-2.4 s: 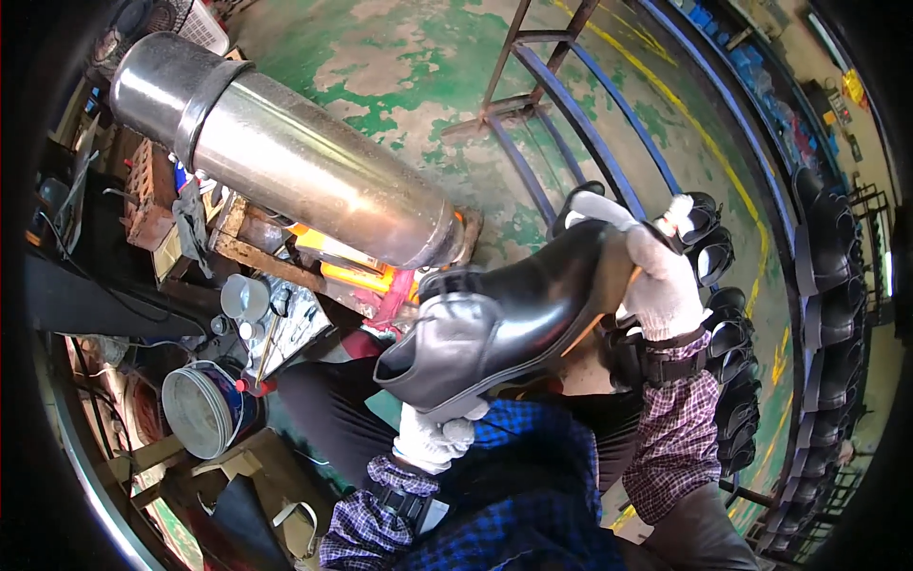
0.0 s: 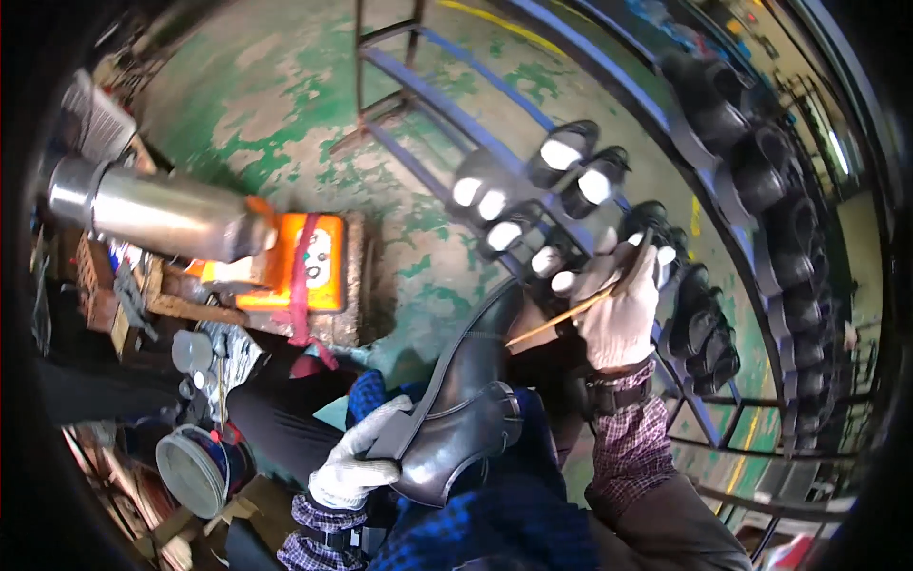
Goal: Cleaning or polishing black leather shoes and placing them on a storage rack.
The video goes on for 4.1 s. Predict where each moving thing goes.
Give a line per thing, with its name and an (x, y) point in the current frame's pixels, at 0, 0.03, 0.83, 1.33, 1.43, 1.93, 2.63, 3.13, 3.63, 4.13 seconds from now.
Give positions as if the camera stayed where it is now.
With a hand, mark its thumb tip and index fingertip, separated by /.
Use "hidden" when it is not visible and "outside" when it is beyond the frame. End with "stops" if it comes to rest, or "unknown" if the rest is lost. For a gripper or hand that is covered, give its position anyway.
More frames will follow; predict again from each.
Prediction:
black leather lace-up shoe: (459, 400) (481, 401) (646, 395) (728, 452) (750, 425) (747, 403) (747, 403) hidden hidden hidden
black leather lace-up shoe: (706, 107) (706, 107) (706, 107) (706, 107) (706, 107) (706, 107) (707, 112) (454, 402) (403, 320) (343, 320)
bundle of thin brush, cloth and finishing tools: (596, 293) (603, 302) (662, 456) (673, 465) (700, 434) (704, 433) (611, 460) (581, 323) (514, 235) (421, 222)
left hand: (395, 481)/(403, 405) (405, 484)/(412, 406) (527, 451)/(549, 380) (626, 437)/(616, 432) (608, 411)/(605, 401) (701, 129)/(677, 145) (675, 176)/(689, 160) (399, 473)/(365, 410) (365, 382)/(287, 328) (278, 408)/(295, 357)
right hand: (644, 250)/(613, 248) (655, 259)/(626, 260) (650, 474)/(637, 457) (673, 467)/(674, 477) (701, 436)/(699, 448) (703, 430)/(700, 430) (601, 459)/(595, 460) (602, 294)/(572, 290) (533, 197)/(510, 210) (406, 193)/(401, 191)

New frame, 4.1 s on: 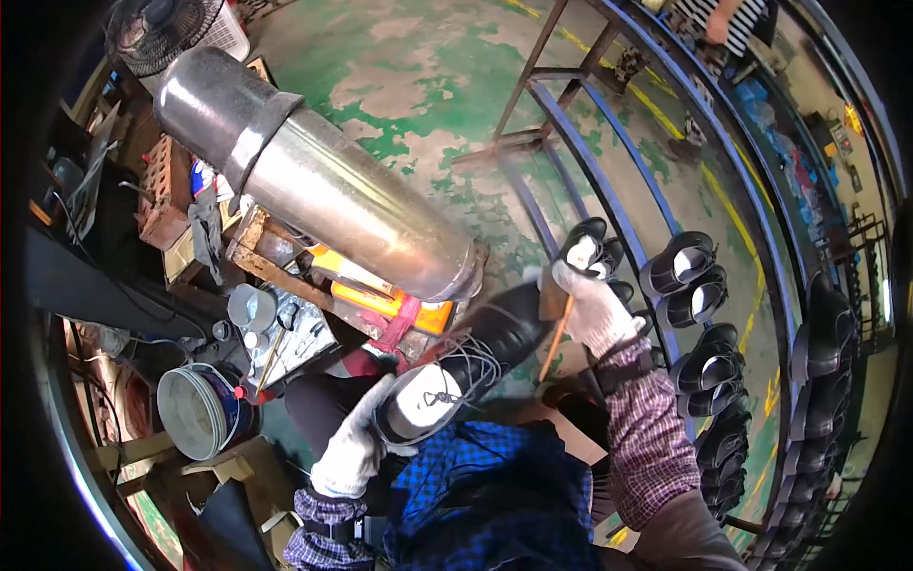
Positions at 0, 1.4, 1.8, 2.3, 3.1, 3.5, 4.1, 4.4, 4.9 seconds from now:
black leather lace-up shoe: (464, 364) (484, 354) (522, 345) (494, 327) (497, 452) (499, 470) (756, 258) (789, 204) (788, 206)
bundle of thin brush, cloth and finishing tools: (564, 297) (610, 335) (653, 324) (601, 242) (669, 411) (646, 410) (676, 466) (679, 479) (686, 473)
left hand: (378, 434)/(394, 379) (400, 401)/(415, 375) (427, 388)/(446, 361) (406, 383)/(469, 379) (447, 526)/(419, 470) (449, 529)/(415, 481) (723, 315)/(693, 292) (799, 175)/(782, 188) (806, 378)/(816, 347)
right hand: (561, 266)/(553, 260) (624, 302)/(609, 301) (677, 305)/(655, 294) (607, 200)/(592, 201) (692, 398)/(688, 395) (685, 392)/(634, 400) (691, 454)/(688, 440) (693, 474)/(681, 463) (702, 471)/(694, 454)

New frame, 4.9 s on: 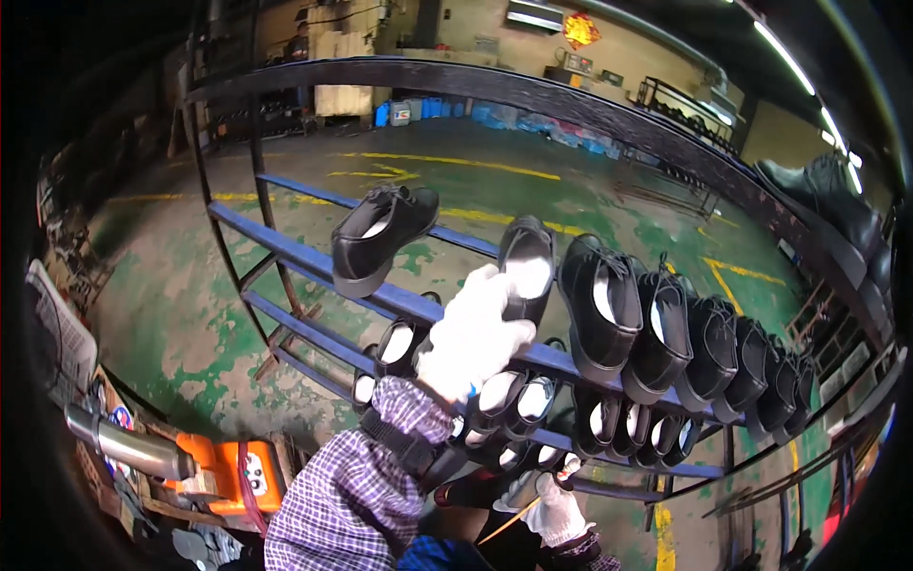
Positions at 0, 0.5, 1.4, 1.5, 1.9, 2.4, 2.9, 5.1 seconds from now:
black leather lace-up shoe: (525, 274) (411, 566) (349, 553) (333, 533) (266, 490) (281, 516) (300, 444) outside
bundle of thin brush, cloth and finishing tools: (535, 492) (427, 503) (418, 485) (391, 470) (298, 418) (321, 450) (361, 387) (395, 533)
left hand: (521, 340)/(507, 304) outside outside/(281, 559) outside/(272, 547) (282, 548)/(230, 525) (234, 558)/(261, 543) (271, 492)/(276, 477) outside
right hand: (551, 479)/(531, 471) (441, 489)/(433, 500) (411, 472)/(416, 478) (389, 448)/(391, 455) (292, 397)/(285, 404) (319, 426)/(315, 428) (349, 355)/(352, 352) (377, 535)/(379, 533)

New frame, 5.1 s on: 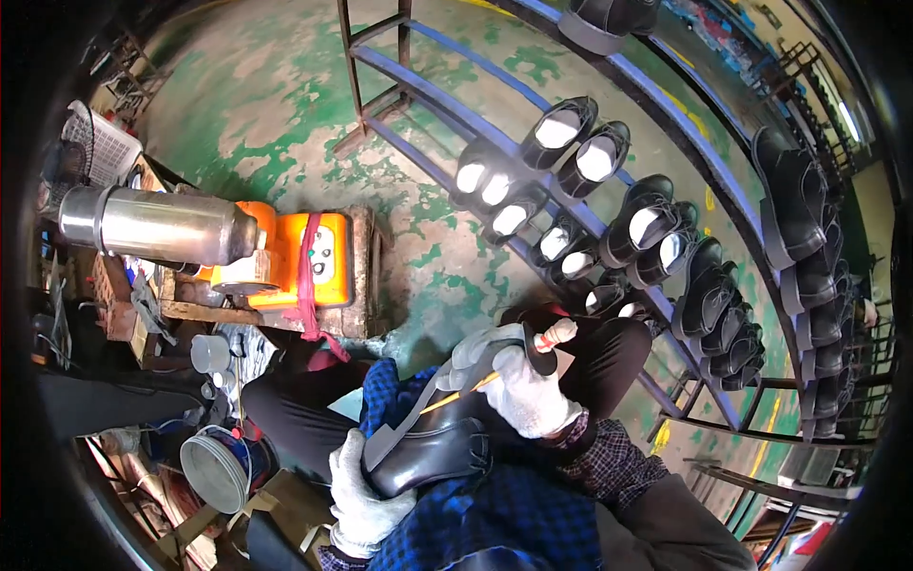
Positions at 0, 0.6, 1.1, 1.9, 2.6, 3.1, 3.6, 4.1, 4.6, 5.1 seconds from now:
black leather lace-up shoe: (435, 433) (469, 396) (665, 50) stops
black leather lace-up shoe: (789, 197) (789, 197) (789, 197) (657, 266) (414, 385) (357, 273) (346, 323) (401, 243) (382, 244) (368, 292)
bundle of thin brush, cloth and finishing tools: (502, 357) (625, 333) (649, 353) (595, 424) (480, 283) (422, 151) (401, 214) (515, 183) (481, 179) (456, 206)
left hand: (406, 489)/(357, 436) (425, 474)/(375, 404) (646, 19)/(645, 30) (553, 326)/(581, 325) (347, 440)/(359, 397) (300, 338)/(306, 299) (276, 385)/(327, 380) (298, 281)/(345, 273) (289, 283)/(338, 285) (310, 344)/(344, 339)
right hand: (483, 358)/(476, 354) (642, 308)/(623, 310) (660, 337)/(641, 334) (569, 437)/(587, 392) (490, 252)/(485, 250) (422, 117)/(409, 141) (393, 182)/(388, 193) (524, 139)/(509, 155) (486, 136)/(472, 148) (466, 164)/(445, 185)

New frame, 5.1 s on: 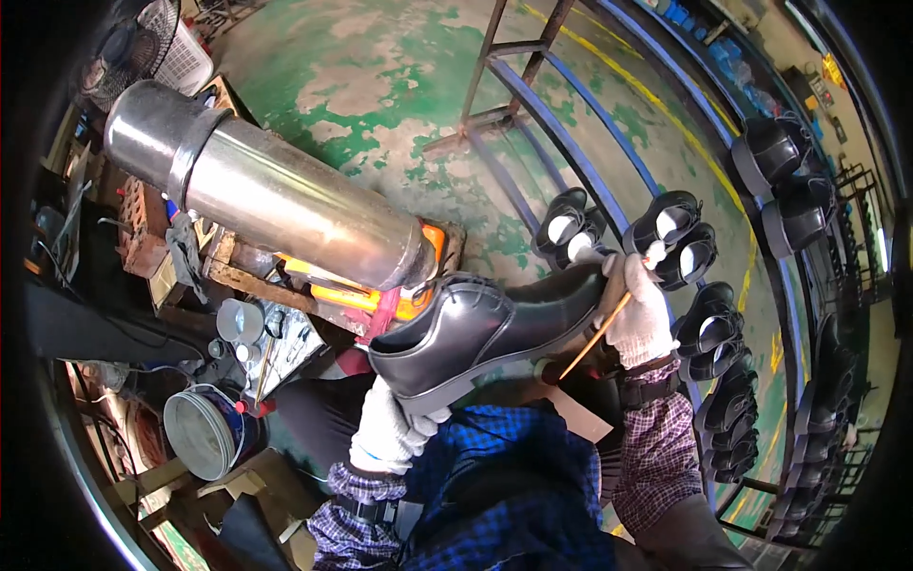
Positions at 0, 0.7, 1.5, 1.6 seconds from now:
black leather lace-up shoe: (478, 331) (474, 292) (498, 446) (497, 449)
bundle of thin brush, cloth and finishing tools: (616, 293) (580, 212) (656, 404) (636, 413)
left hand: (393, 362)/(430, 366) (423, 368)/(469, 364) (422, 518)/(435, 458) (424, 520)/(435, 458)
right hand: (641, 261)/(610, 268) (590, 170)/(575, 174) (671, 397)/(645, 392) (614, 413)/(599, 407)

